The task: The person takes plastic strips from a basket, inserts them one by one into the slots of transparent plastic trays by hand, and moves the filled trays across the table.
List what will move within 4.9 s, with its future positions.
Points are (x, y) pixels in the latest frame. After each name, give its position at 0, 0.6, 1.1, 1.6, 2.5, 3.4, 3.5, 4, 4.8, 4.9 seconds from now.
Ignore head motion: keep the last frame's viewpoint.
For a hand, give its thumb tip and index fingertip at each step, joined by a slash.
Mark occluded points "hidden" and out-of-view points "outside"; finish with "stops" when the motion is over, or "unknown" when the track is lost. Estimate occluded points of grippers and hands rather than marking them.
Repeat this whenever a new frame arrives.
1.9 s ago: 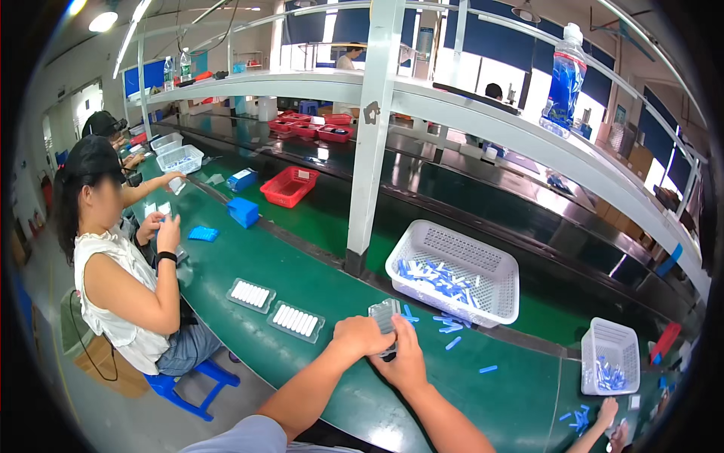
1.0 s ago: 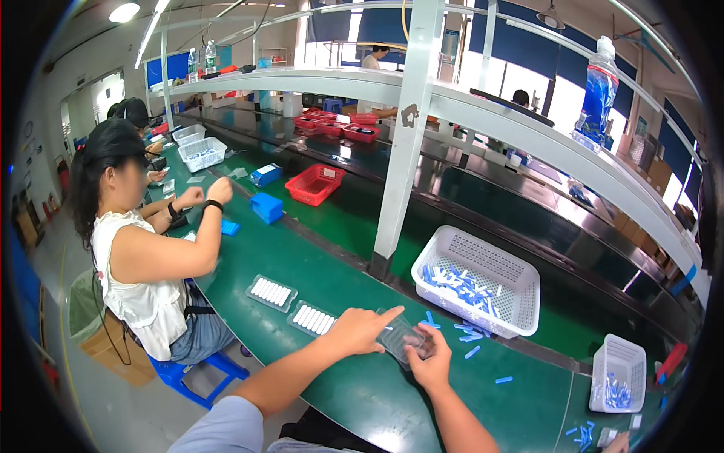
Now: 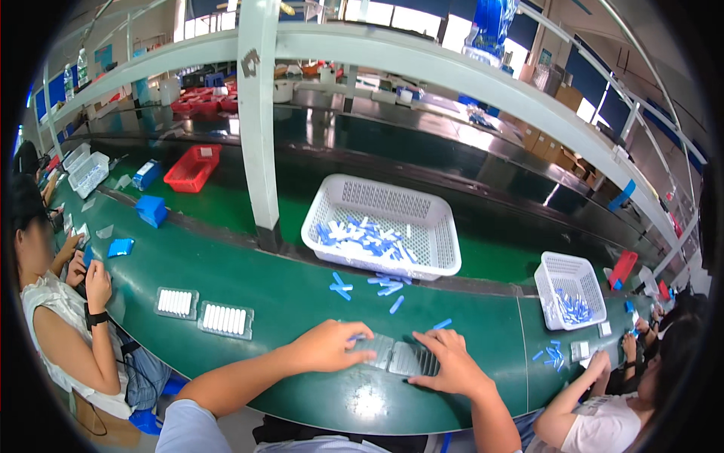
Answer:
clear slotted plastic tray: (372, 350) (367, 364) stops
small bunch of blue and white strips: (356, 337) (328, 336) (338, 355) (318, 321) (322, 324) (309, 316) (314, 322) stops
blue and white plastic strip: hidden hidden hidden hidden (358, 327) (423, 300) (419, 306) (407, 314) (380, 329) (379, 331)
left hand: (371, 362)/(370, 339) (338, 332)/(356, 329) (352, 360)/(370, 367) (325, 319)/(342, 308) (333, 323)/(353, 325) (324, 314)/(336, 312) (327, 322)/(340, 317) (329, 328)/(343, 322) stops
right hand: (414, 380)/(418, 339) (389, 397)/(383, 371) (362, 351)/(363, 351) (358, 381)/(354, 368) (375, 335)/(373, 330) (428, 297)/(428, 297) (433, 301)/(431, 301) (410, 297)/(414, 291) (396, 325)/(392, 326) (396, 327)/(391, 328)

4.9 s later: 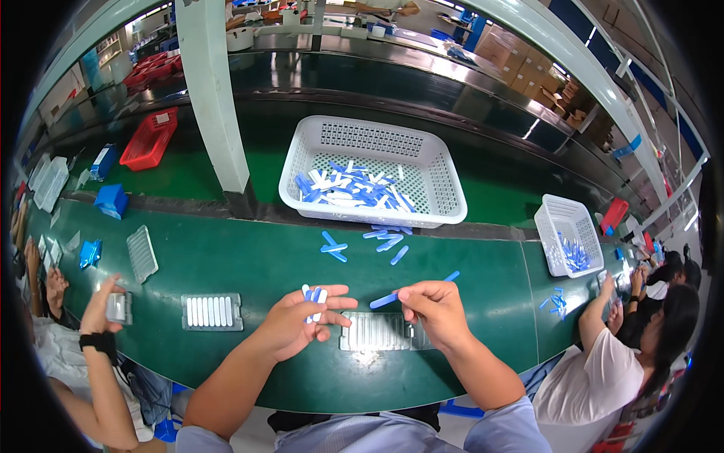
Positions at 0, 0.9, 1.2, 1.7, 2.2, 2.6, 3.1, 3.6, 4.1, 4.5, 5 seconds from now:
small bunch of blue and white strips: (313, 301) (321, 304) (337, 324) (329, 308) (329, 305) (336, 321) (333, 319) (350, 333) (345, 330) (348, 351) (339, 347)
blue and white plastic strip: hidden hidden (342, 323) (386, 280) (361, 330) hidden hidden hidden hidden hidden hidden
blue and white plastic strip: hidden hidden hidden hidden hidden hidden hidden hidden (363, 328) (391, 300) (373, 324)
left hand: (328, 303)/(343, 292) (334, 309)/(351, 296) (348, 334)/(369, 328) (339, 313)/(355, 307) (330, 319)/(345, 290) (343, 337)/(363, 318) (349, 325)/(364, 322) (345, 333)/(357, 323) (354, 331)/(372, 324) (364, 343)/(370, 338) (361, 343)/(363, 335)
right hand: (404, 294)/(398, 295) (369, 323)/(367, 303) (355, 309)/(354, 305) (404, 278)/(401, 279) (374, 313)/(368, 295) (353, 330)/(353, 321) (370, 320)/(365, 302) (395, 322)/(394, 324) (377, 324)/(376, 315) (408, 293)/(407, 303) (374, 350)/(378, 339)

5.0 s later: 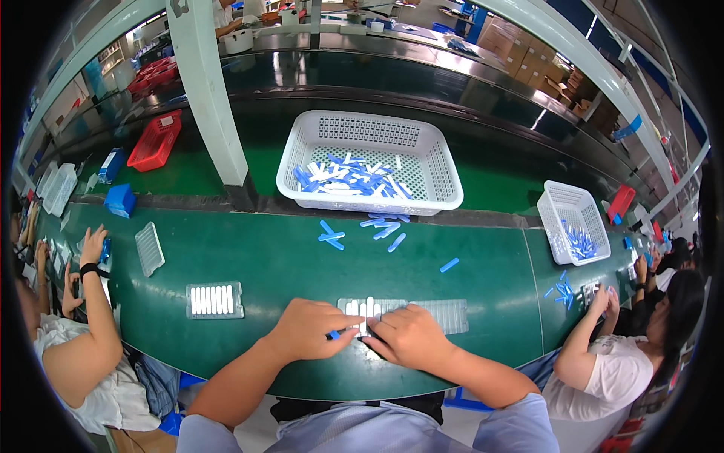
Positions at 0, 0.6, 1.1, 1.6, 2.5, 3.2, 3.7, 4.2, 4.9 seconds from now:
small bunch of blue and white strips: (336, 334) (332, 316) (345, 321) (335, 314) (344, 313) (342, 313) (327, 295) (339, 305) hidden
blue and white plastic strip: hidden hidden (357, 308) (362, 309) (375, 317) hidden hidden hidden hidden
blue and white plastic strip: hidden hidden hidden hidden hidden (375, 311) (395, 315) stops
left hand: (358, 331)/(360, 322) (346, 317)/(367, 316) (354, 325)/(362, 341) (350, 312)/(363, 324) (352, 321)/(370, 307) (352, 318)/(375, 311) (337, 300)/(352, 287) (347, 310)/(365, 300) (339, 312)/(343, 310)
right hand: (371, 337)/(375, 327) (386, 329)/(383, 312) (370, 308)/(368, 306) (383, 324)/(375, 310) (386, 319)/(385, 304) (393, 318)/(393, 306) (396, 316)/(395, 309) (388, 310)/(386, 283) (397, 336)/(398, 328)

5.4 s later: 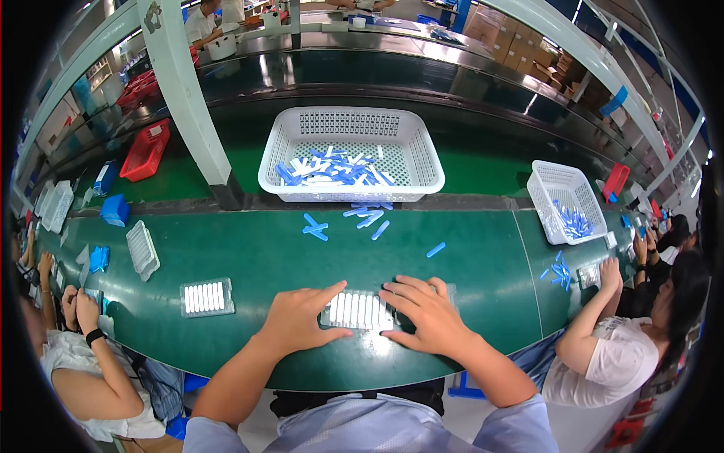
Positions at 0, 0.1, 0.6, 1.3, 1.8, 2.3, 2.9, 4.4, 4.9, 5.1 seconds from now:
clear slotted plastic tray: (359, 309) (356, 309) (304, 297) (180, 302) stops
clear slotted plastic tray: (428, 302) (428, 302) (428, 302) (428, 302) (428, 302) (428, 302) (428, 302) (433, 300) (370, 317) (332, 311)
blue and white plastic strip: hidden hidden hidden hidden (345, 370) (449, 290) (411, 304) (414, 302) (352, 316) (311, 309)
left hand: (353, 338)/(346, 287) (355, 338)/(347, 286) (345, 395)/(342, 373) (293, 364)/(289, 349) (354, 381)/(348, 331) (385, 352)/(389, 307) outside (493, 422)/(510, 398) (321, 360)/(336, 332) (291, 273)/(302, 238)
right hand: (389, 332)/(386, 293) (387, 330)/(381, 292) (342, 317)/(333, 276) (215, 320)/(200, 276) (359, 380)/(352, 369) (463, 291)/(463, 301) (423, 309)/(431, 315) (425, 319)/(431, 285) (379, 338)/(371, 298) (336, 332)/(324, 287)

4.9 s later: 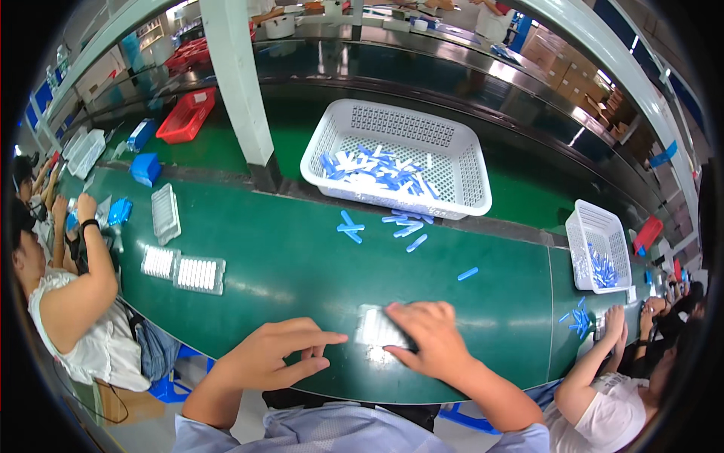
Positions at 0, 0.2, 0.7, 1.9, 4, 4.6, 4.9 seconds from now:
clear slotted plastic tray: (387, 328) (350, 314) stops
large bunch of blue and white strips: hidden hidden (375, 169) (361, 154) (395, 117) (439, 224) (431, 229)
blue and white plastic strip: (370, 324) (329, 308) stops
left hand: (330, 365)/(352, 340) (318, 271)/(337, 236) (362, 209)/(390, 146) (346, 163)/(358, 146) (414, 134)/(404, 128) (454, 250)/(454, 244) (436, 253)/(435, 249)
right hand: (391, 351)/(393, 310) (350, 336)/(347, 289) (466, 213)/(465, 220) (463, 211)/(463, 216) (471, 201)/(480, 186) (461, 197)/(443, 193) (456, 214)/(432, 207)

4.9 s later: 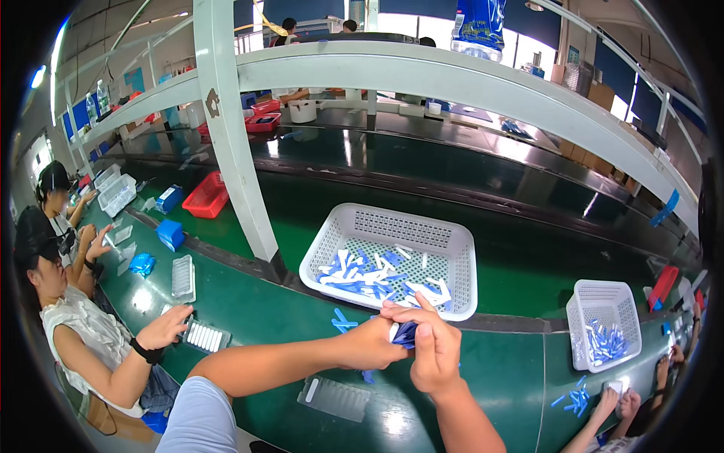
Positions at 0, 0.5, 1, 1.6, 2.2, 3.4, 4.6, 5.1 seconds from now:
large bunch of blue and white strips: (403, 334) (396, 334) (386, 337) (378, 346) (331, 381) (309, 390) (314, 439) outside
left hand: (412, 353)/(412, 348) (414, 346)/(424, 334) (407, 357)/(412, 349) (392, 367)/(392, 363) (373, 383)/(373, 384) (345, 391)/(323, 382) (339, 450)/(348, 447) outside/(340, 452)
right hand: (416, 326)/(400, 318) (407, 316)/(395, 321) (399, 328)/(386, 308) (376, 342)/(367, 319) (347, 383)/(341, 337) (316, 437)/(318, 378) outside/(308, 430) outside/(301, 449)

